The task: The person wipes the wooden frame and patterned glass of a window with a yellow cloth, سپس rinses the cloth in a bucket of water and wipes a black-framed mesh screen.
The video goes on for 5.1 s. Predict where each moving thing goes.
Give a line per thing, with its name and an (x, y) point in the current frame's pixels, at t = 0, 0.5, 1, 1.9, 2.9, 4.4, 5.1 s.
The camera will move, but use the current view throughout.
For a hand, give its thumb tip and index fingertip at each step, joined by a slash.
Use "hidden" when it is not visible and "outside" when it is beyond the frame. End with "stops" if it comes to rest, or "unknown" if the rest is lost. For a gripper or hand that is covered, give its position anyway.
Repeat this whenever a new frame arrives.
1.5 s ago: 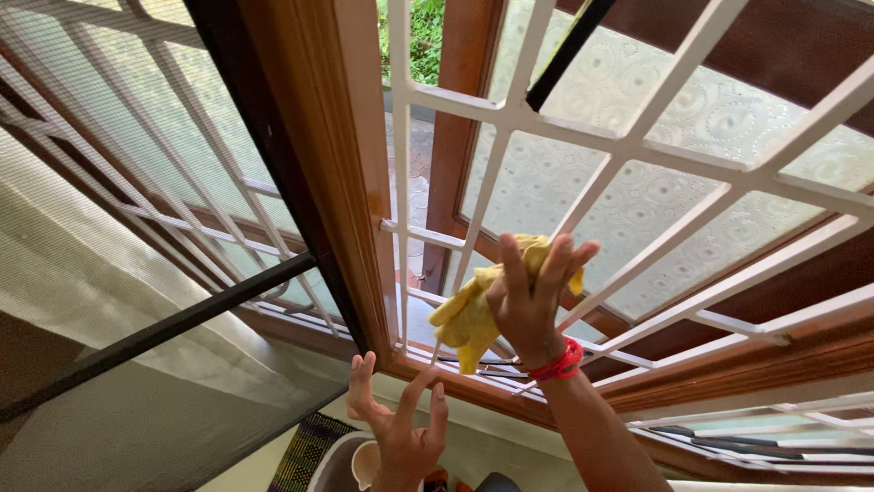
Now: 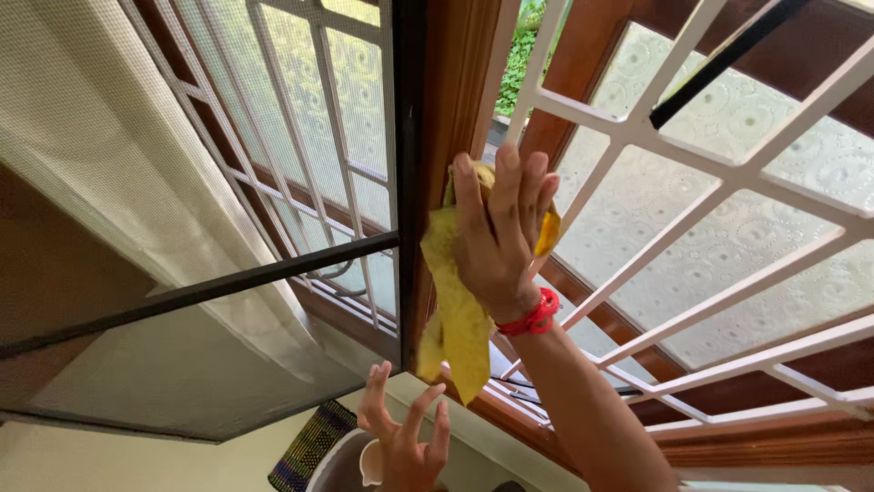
yellow cloth: (464, 280) (440, 269) (444, 262) (476, 480) outside outside outside
left hand: (438, 409)/(436, 391) (418, 417)/(416, 400) (417, 424)/(416, 408) (464, 479)/(457, 472) outside outside outside
right hand: (477, 196)/(464, 161) (391, 233)/(458, 161) (424, 220)/(412, 183) (496, 445)/(482, 424) outside outside outside

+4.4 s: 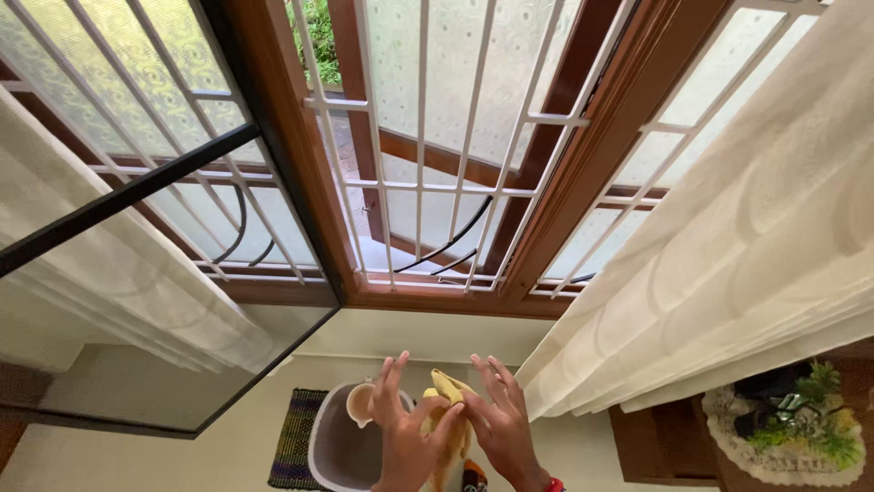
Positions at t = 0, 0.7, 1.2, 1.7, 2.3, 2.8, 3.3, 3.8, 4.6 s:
yellow cloth: (447, 421) (567, 236) (619, 132) (681, 29) (572, 196) outside (624, 27) (634, 16) outside
left hand: (459, 409)/(446, 405) (596, 193)/(585, 194) (623, 74)/(625, 67) outside outside outside (556, 2)/outside outside outside
right hand: (465, 407)/(464, 394) (585, 218)/(604, 194) (575, 144)/(609, 107) (630, 26)/outside (550, 191)/(555, 172) outside (544, 50)/outside (577, 19)/outside outside

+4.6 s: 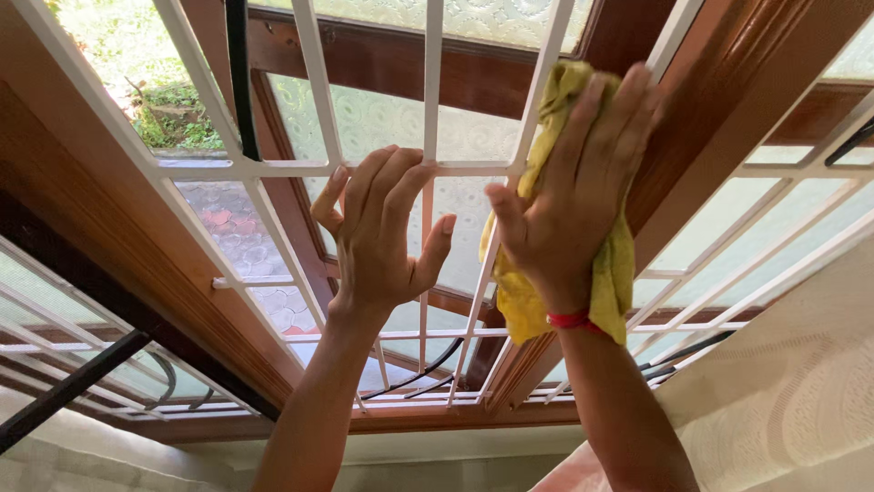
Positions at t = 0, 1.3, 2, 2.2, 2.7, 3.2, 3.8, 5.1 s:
yellow cloth: (563, 212) (531, 242) (527, 240) (511, 265) (549, 339) (411, 183) (371, 284) (336, 318)
left hand: (450, 213)/(427, 169) (433, 208)/(420, 169) (392, 207)/(384, 163) (404, 213)/(385, 165) (415, 229)/(388, 171) (297, 219)/(254, 167) (238, 225)/(216, 173) (278, 318)/(207, 202)
right hand: (494, 184)/(591, 84) (569, 203)/(574, 174) (454, 213)/(486, 159) (474, 249)/(473, 218) (541, 340)/(560, 295) (392, 175)/(445, 102) (386, 289)/(380, 252) (332, 310)/(317, 287)

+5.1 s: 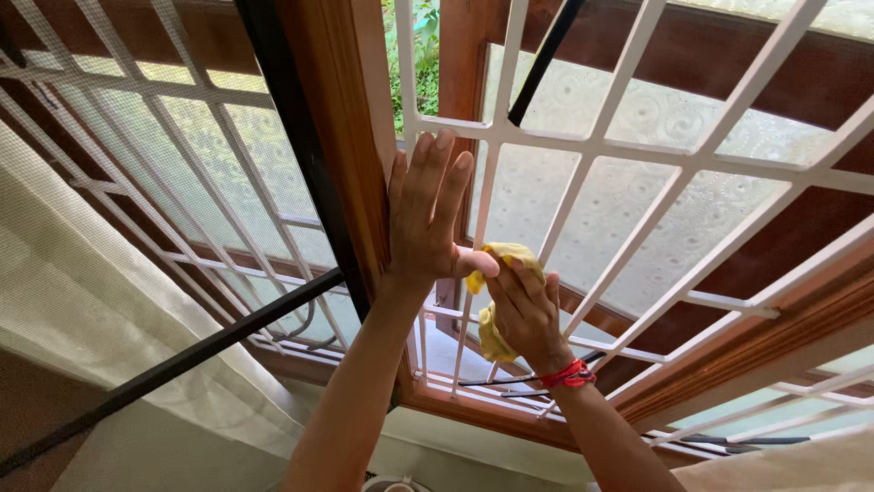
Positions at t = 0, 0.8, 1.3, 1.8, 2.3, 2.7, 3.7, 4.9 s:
yellow cloth: (501, 290) (545, 207) (514, 307) (483, 417) outside outside outside outside
left hand: (498, 273)/(462, 156) (493, 269)/(457, 159) (455, 351)/(425, 283) outside/(430, 487) outside outside outside outside
right hand: (497, 281)/(491, 257) (515, 185)/(566, 143) (512, 303)/(522, 270) (491, 426)/(484, 383) outside outside outside outside/(489, 484)

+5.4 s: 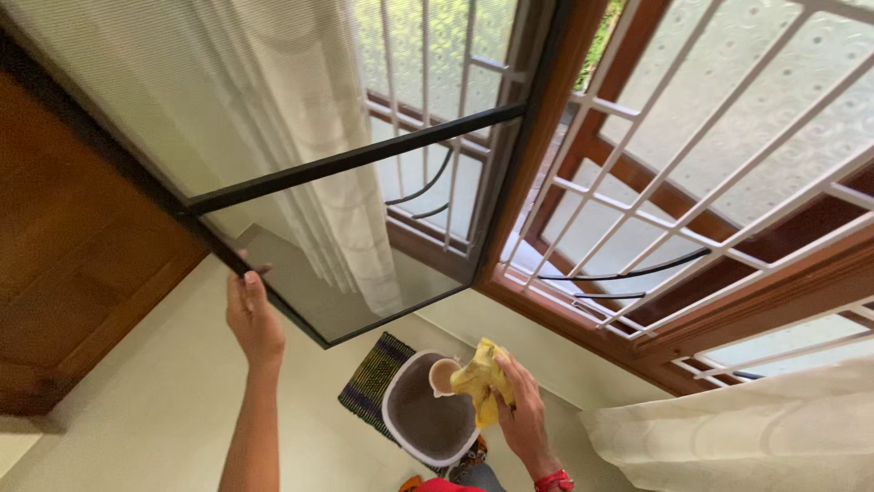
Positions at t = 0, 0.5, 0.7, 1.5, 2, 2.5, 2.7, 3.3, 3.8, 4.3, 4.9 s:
yellow cloth: (482, 380) (326, 233) (316, 246) (461, 191) (429, 199) (466, 212) (502, 171) (410, 279) (448, 210) (433, 194) (403, 195)
black-framed mesh screen: (358, 157) (416, 157) (406, 160) (383, 169) (379, 169) (372, 166) (372, 165) (381, 167) (387, 165) stops
left hand: (252, 276)/(253, 256) (289, 302)/(295, 284) (285, 301)/(292, 290) (266, 309)/(284, 294) (266, 305)/(283, 293) (262, 301)/(281, 292) (262, 300)/(283, 293) (266, 297)/(285, 291) (265, 306)/(285, 296) (260, 307)/(278, 294) (257, 307)/(276, 292)
right hand: (497, 389)/(500, 358) (270, 296)/(279, 251) (272, 273)/(273, 245) (422, 194)/(448, 171) (404, 201)/(416, 169) (451, 206)/(474, 171) (477, 173)/(512, 139) (399, 281)/(415, 242) (443, 191)/(488, 168) (405, 223)/(443, 169) (388, 176)/(424, 139)

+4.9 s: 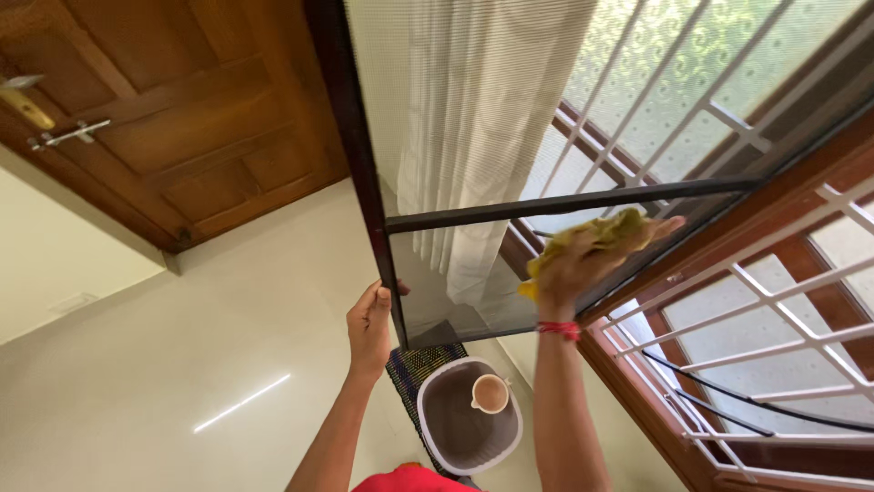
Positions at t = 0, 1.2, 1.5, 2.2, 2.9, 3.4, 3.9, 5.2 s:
yellow cloth: (590, 246) (405, 275) (521, 192) (461, 209) (817, 174) (457, 211) (809, 112) (499, 148)
black-framed mesh screen: (574, 202) (579, 187) (583, 187) (573, 205) (611, 230) (583, 207) (589, 221) (597, 216)
left hand: (385, 290)/(401, 278) (351, 269)/(385, 254) (398, 282)/(403, 271) (378, 270)/(414, 277) (276, 257)/(431, 228) (273, 278)/(381, 216) (287, 288)/(399, 230) (293, 278)/(406, 246)
right hand: (581, 219)/(646, 198) (398, 276)/(372, 270) (538, 172)/(573, 162) (441, 185)/(434, 151) (872, 147)/outside (456, 195)/(436, 174) (835, 88)/outside (482, 127)/(458, 67)

